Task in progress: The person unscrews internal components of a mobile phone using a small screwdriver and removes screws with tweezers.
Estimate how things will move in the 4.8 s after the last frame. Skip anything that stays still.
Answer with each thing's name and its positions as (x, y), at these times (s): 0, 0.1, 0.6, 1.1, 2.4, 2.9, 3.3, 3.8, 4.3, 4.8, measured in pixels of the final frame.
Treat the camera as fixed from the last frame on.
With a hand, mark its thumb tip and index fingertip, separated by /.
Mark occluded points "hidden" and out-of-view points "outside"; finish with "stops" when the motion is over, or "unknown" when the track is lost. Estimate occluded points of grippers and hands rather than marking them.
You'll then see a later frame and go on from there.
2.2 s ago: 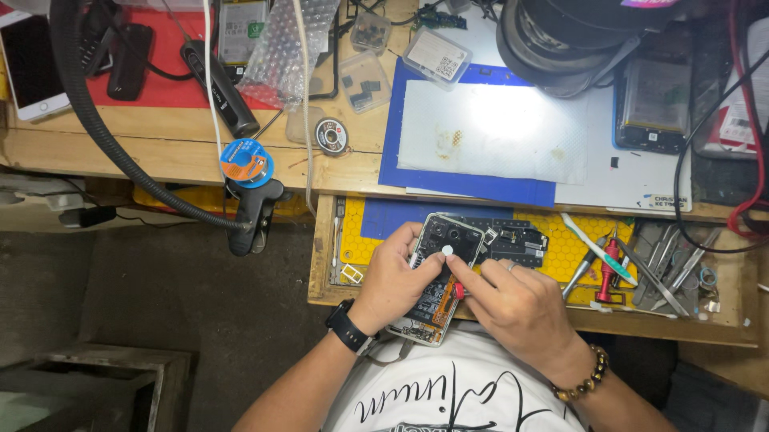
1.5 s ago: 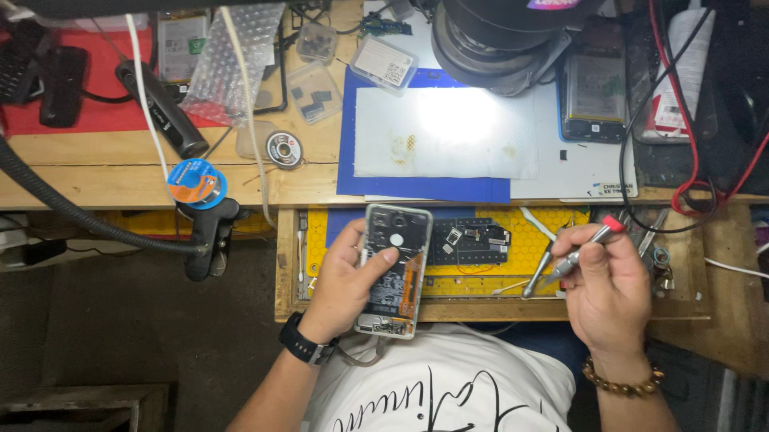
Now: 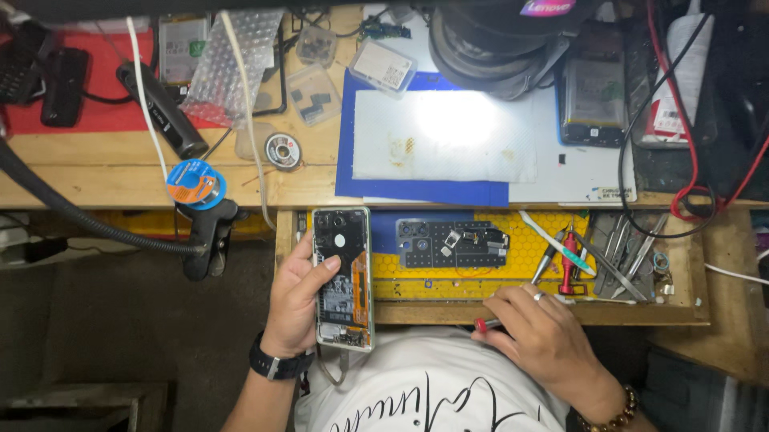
opened smartphone with exposed battery: (342, 278) (336, 280) (319, 285) (330, 298) (361, 311) (350, 294) stops
small silver screwdriver with red cap: (495, 323) (494, 321) (506, 351) (490, 332) (439, 245) (441, 256) (486, 234) (452, 222) (429, 234) (447, 228)
wooden tool drawer: (493, 264) (491, 263) (493, 270) (498, 277) (478, 279) stops
left hand: (338, 260)/(343, 224) (329, 262)/(335, 228) (312, 270)/(309, 230) (324, 281)/(325, 238) (358, 292)/(357, 257) (348, 276)/(345, 241) (352, 280)/(339, 244) (351, 278)/(337, 241) (352, 277)/(326, 234) (358, 279)/(359, 276)
right hand: (480, 337)/(489, 302) (494, 327)/(490, 300) (508, 353)/(497, 328) (483, 343)/(487, 325) (442, 246)/(431, 231) (444, 258)/(433, 249) (465, 236)/(453, 224) (445, 227)/(465, 202) (420, 239)/(442, 216) (440, 234)/(459, 208)

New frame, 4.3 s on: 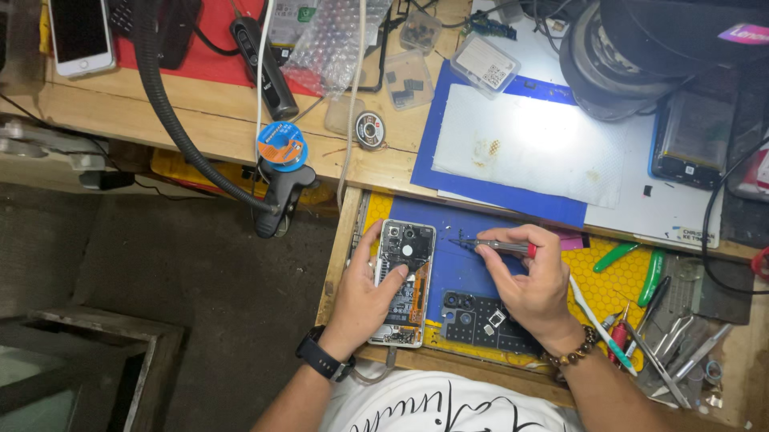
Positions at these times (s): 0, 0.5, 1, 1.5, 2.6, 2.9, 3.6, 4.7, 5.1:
small silver screwdriver with red cap: (495, 245) (511, 243) (511, 247) (488, 254) (481, 264) (481, 263) (476, 254) (469, 239) (456, 242)
left hand: (404, 269)/(385, 221) (411, 272)/(412, 269) (414, 274)/(417, 268) (416, 278)/(420, 262) (422, 283)/(420, 281) (419, 281)/(420, 279) (415, 276)/(415, 273) (404, 277)/(394, 227) (404, 278)/(392, 229)
right hand: (483, 248)/(514, 230) (501, 248)/(529, 226) (502, 251)/(532, 229) (482, 260)/(507, 235) (476, 271)/(497, 247) (474, 272)/(495, 245) (470, 266)/(489, 236) (452, 249)/(473, 223) (447, 252)/(457, 233)

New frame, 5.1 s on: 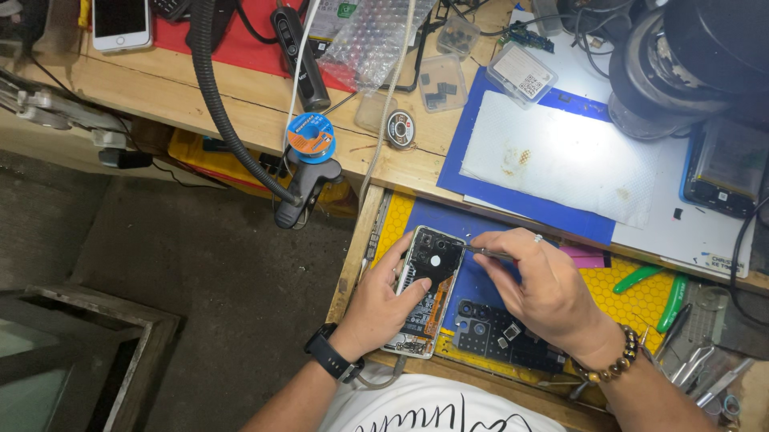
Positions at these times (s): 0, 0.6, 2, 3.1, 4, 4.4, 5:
small silver screwdriver with red cap: (490, 252) (486, 251) (500, 249) (471, 238) (473, 232) (472, 232) (512, 238)
left hand: (427, 283)/(416, 232) (427, 282)/(417, 232) (427, 281)/(416, 230) (426, 280)/(419, 231) (425, 280)/(417, 230) (425, 280)/(416, 229) (414, 271)/(401, 222)
right hand: (478, 261)/(493, 243) (478, 260)/(491, 241) (484, 257)/(508, 233) (468, 249)/(470, 229) (464, 243)/(468, 218) (468, 243)/(468, 216) (499, 244)/(516, 223)

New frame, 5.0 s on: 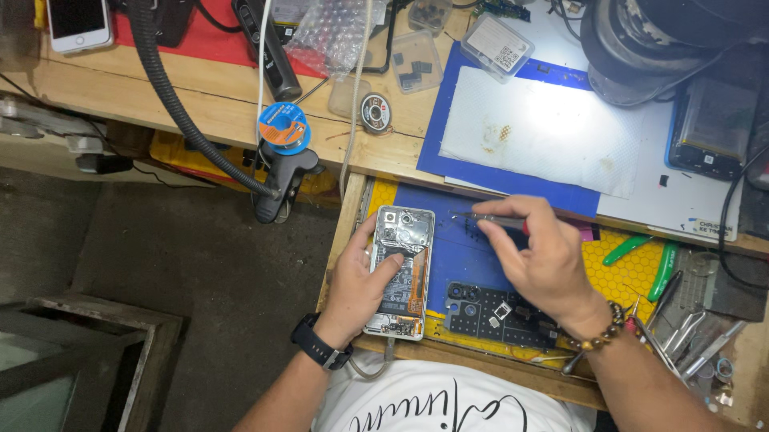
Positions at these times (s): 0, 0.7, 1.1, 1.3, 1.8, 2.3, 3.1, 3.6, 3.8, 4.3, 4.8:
small silver screwdriver with red cap: (494, 220) (499, 233) (482, 246) (479, 249) (479, 247) (473, 241) (441, 229) (441, 224) (443, 226) (447, 224) (516, 227)
left hand: (401, 259)/(386, 211) (408, 257)/(408, 243) (413, 262)/(419, 243) (415, 261)/(417, 254) (421, 271)/(421, 254) (412, 264)/(399, 214) (412, 266)/(400, 216) (412, 267)/(402, 218) (413, 267)/(403, 218) (413, 266)/(403, 218) (405, 258)/(397, 214)
right hand: (482, 227)/(497, 204) (488, 236)/(505, 218) (483, 250)/(499, 228) (475, 256)/(491, 234) (478, 254)/(491, 234) (465, 248)/(485, 232) (439, 245)/(446, 227) (433, 236)/(437, 211) (434, 237)/(439, 215) (440, 239)/(444, 219) (504, 232)/(525, 218)

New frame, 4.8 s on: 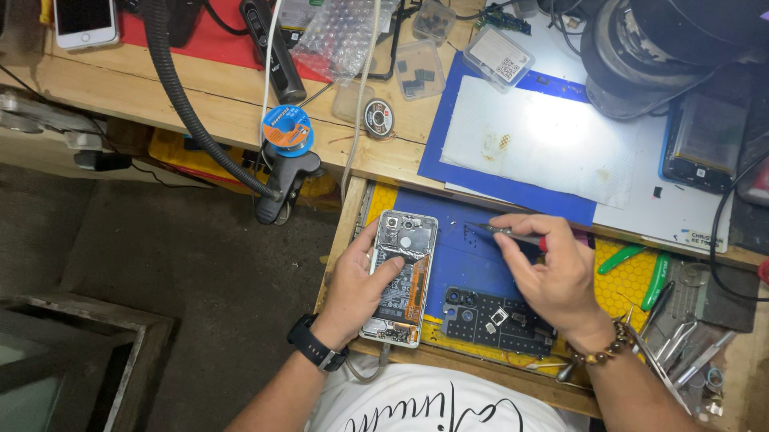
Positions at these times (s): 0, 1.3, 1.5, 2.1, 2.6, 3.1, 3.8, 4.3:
small silver screwdriver with red cap: (512, 233) (478, 254) (478, 254) (492, 249) (485, 239) (469, 229) stops
left hand: (402, 262)/(395, 218) (418, 269)/(416, 259) (415, 265)/(417, 259) (416, 274)/(408, 219) (409, 270)/(394, 212) (410, 270)/(399, 217) stops
right hand: (500, 237)/(521, 225) (471, 261)/(492, 242) (473, 261)/(490, 242) (483, 255)/(502, 240) (474, 243)/(490, 229) (458, 242)/(465, 225) (463, 243)/(471, 220) (461, 241)/(470, 217)

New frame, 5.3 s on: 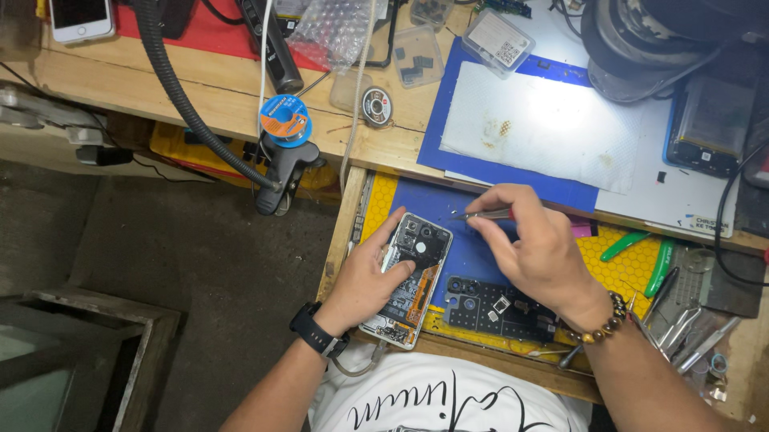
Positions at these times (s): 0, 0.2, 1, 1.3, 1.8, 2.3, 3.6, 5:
small silver screwdriver with red cap: (487, 215) (473, 218) (481, 235) (478, 240) (477, 242) (479, 225) (446, 224) (431, 215)
left hand: (413, 266)/(404, 208) (414, 268)/(407, 208) (423, 257)/(423, 248) (423, 258)/(422, 257) (423, 263)/(422, 263) (413, 261)/(397, 203) (410, 267)/(400, 212) (410, 264)/(402, 213)
right hand: (471, 224)/(483, 197) (463, 225)/(474, 203) (479, 237)/(496, 220) (475, 241)/(491, 223) (473, 252)/(486, 224) (467, 233)/(485, 210) (439, 236)/(441, 214) (425, 223)/(430, 197)

